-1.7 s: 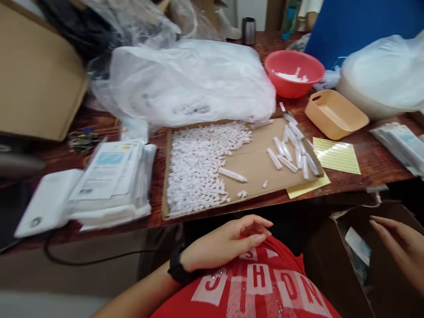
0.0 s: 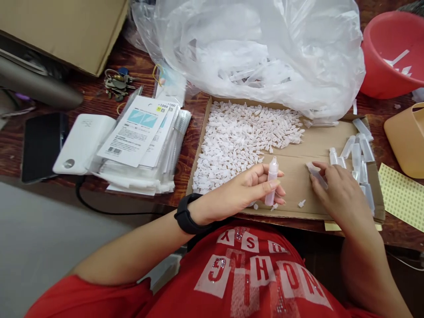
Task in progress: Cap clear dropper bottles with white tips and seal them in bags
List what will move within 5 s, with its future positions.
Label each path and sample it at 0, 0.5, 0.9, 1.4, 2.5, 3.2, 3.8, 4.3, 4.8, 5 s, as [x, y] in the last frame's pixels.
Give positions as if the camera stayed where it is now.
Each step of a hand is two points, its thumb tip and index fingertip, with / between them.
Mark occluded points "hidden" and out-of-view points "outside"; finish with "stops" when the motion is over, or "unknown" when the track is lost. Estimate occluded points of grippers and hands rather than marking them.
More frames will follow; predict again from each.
clear dropper bottle: [272, 183] [270, 183] [247, 185] [232, 182] [255, 214] [266, 212] [242, 193] [231, 181] [213, 181] [213, 178]
clear dropper bottle: [317, 177] [285, 179] [262, 180] [245, 178] [274, 216] [279, 212] [258, 181] [245, 189] [230, 189] [230, 188]
white dropper tip: hidden hidden [273, 206] hidden [283, 214] [284, 212] [254, 159] [245, 164] [226, 167] [226, 164]
left hand: [284, 181]/[280, 180] [288, 185]/[294, 179] [259, 167]/[265, 170] [249, 171]/[257, 162] [262, 221]/[274, 208] [278, 218]/[280, 217] [257, 166]/[265, 173] [245, 170]/[256, 176] [223, 168]/[237, 180] [224, 167]/[236, 178]
right hand: [312, 177]/[312, 164] [284, 193]/[285, 166] [285, 201]/[279, 192] [268, 204]/[260, 198] [293, 226]/[282, 221] [283, 215]/[283, 209] [287, 176]/[282, 167] [263, 73]/[254, 75] [259, 73]/[256, 69] [269, 122]/[265, 118]

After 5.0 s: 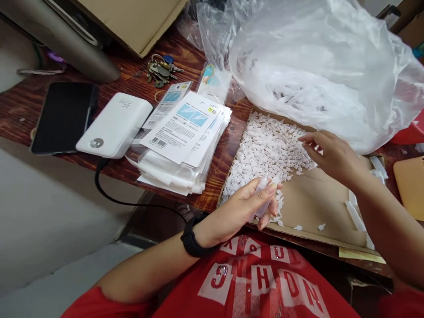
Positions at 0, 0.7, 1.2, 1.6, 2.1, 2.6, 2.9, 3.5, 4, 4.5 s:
clear dropper bottle: [260, 191] [280, 200] [286, 215] [290, 223] [304, 243] [302, 244] [300, 245] [287, 199] [296, 192] [298, 190]
clear dropper bottle: [266, 201] [288, 208] [299, 219] [310, 228] [319, 240] [315, 241] [314, 241] [297, 199] [304, 189] [305, 188]
printed clear packaging bag: [180, 126] [180, 126] [180, 126] [180, 126] [180, 126] [180, 126] [180, 126] [180, 126] [180, 126] [173, 121]
white dropper tip: [275, 180] [297, 193] [314, 216] hidden hidden hidden hidden hidden hidden hidden
clear bottle cap: hidden [319, 180] [323, 209] [328, 230] [329, 241] [323, 241] [322, 242] [291, 177] [292, 172] [293, 173]
left hand: [279, 184]/[279, 194] [302, 201]/[296, 207] [307, 227]/[298, 220] [309, 234]/[299, 227] [312, 248]/[316, 235] [307, 250]/[314, 240] [303, 246]/[312, 238] [299, 175]/[302, 186] [283, 173]/[272, 157] [178, 109]/[158, 113]
right hand: [306, 145]/[300, 140] [317, 184]/[314, 174] [323, 212]/[318, 197] [328, 239]/[339, 228] [324, 246]/[323, 225] [321, 248]/[318, 241] [320, 249]/[316, 245] [318, 219]/[314, 210] [306, 207]/[311, 193] [308, 204]/[308, 191]

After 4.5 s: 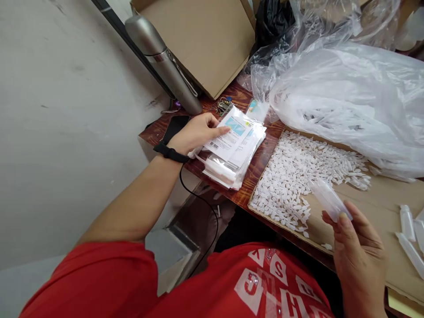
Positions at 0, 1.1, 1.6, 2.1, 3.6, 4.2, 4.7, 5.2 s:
printed clear packaging bag: [229, 135] [332, 168] [343, 196] [351, 211] [337, 189] [336, 191] [328, 196] [333, 193]
white adhesive liner strip: hidden hidden hidden hidden [322, 231] [341, 268] hidden hidden
left hand: [233, 128]/[221, 130] [337, 180]/[337, 179] unknown
right hand: [337, 216]/[340, 206] [347, 224]/[345, 219] [336, 230]/[339, 207] [361, 238]/[346, 217] [321, 243]/[322, 237] [346, 272]/[345, 275] unknown

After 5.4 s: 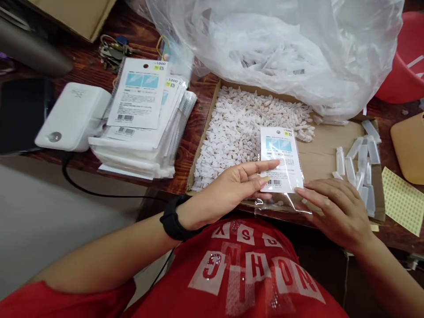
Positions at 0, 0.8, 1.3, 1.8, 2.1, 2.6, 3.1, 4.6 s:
printed clear packaging bag: [281, 162] [270, 173] [267, 170] stops
left hand: [274, 179]/[281, 163] [262, 201]/[280, 177] [263, 211]/[278, 178] [259, 204]/[282, 179] [260, 205]/[281, 177] [260, 208]/[281, 177] [260, 208]/[284, 177] [267, 182]/[263, 154]
right hand: [302, 201]/[294, 191] [276, 218]/[271, 214] [266, 196]/[269, 199] [266, 195]/[269, 198] [264, 193]/[268, 197] [262, 192]/[268, 197] [261, 191]/[266, 195] [287, 215]/[290, 219]

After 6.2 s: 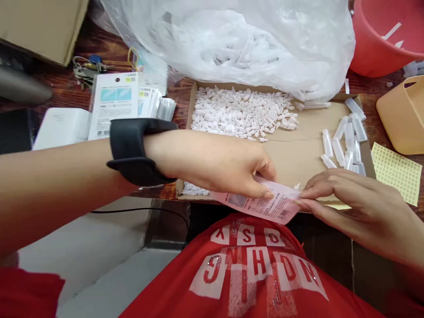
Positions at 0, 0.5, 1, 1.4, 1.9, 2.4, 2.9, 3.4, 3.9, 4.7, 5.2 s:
printed clear packaging bag: [258, 200] [265, 206] [278, 141] [267, 156] hidden hidden hidden hidden hidden hidden hidden
clear dropper bottle: [329, 163] [329, 163] [329, 163] [329, 163] [329, 163] [329, 163] [300, 162] [263, 168] [263, 182] [283, 132] [283, 132]
left hand: [268, 194]/[259, 209] [268, 204]/[253, 216] [249, 111]/[272, 128] [290, 203]/[298, 211] [297, 258]/[308, 227] [307, 173]/[301, 178] [289, 170]/[289, 161] [271, 152]/[273, 157] [279, 168]/[285, 171] [236, 56]/[231, 56] unknown
right hand: [304, 207]/[306, 204] [296, 200]/[293, 200] [321, 162]/[318, 169] [308, 170]/[309, 185] unknown

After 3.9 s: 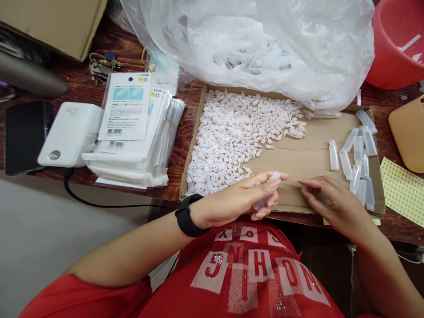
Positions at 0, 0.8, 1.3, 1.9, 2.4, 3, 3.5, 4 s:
clear dropper bottle: [266, 191] [290, 141] [290, 141] [290, 141] [290, 141] [290, 141] [298, 141] [270, 161]
clear dropper bottle: hidden hidden hidden [281, 185] [289, 205] [293, 200] [273, 180] [255, 163]
white dropper tip: hidden hidden hidden [306, 185] [311, 208] [304, 201] [283, 170] [265, 144]
left hand: [284, 179]/[289, 182] [247, 60]/[242, 60] unknown
right hand: [307, 194]/[298, 183] [314, 185]/[308, 176] [317, 182]/[311, 173] [310, 192]/[319, 192] [306, 209]/[311, 202] [303, 205]/[306, 199] [311, 184]/[304, 178] [276, 202]/[261, 200]

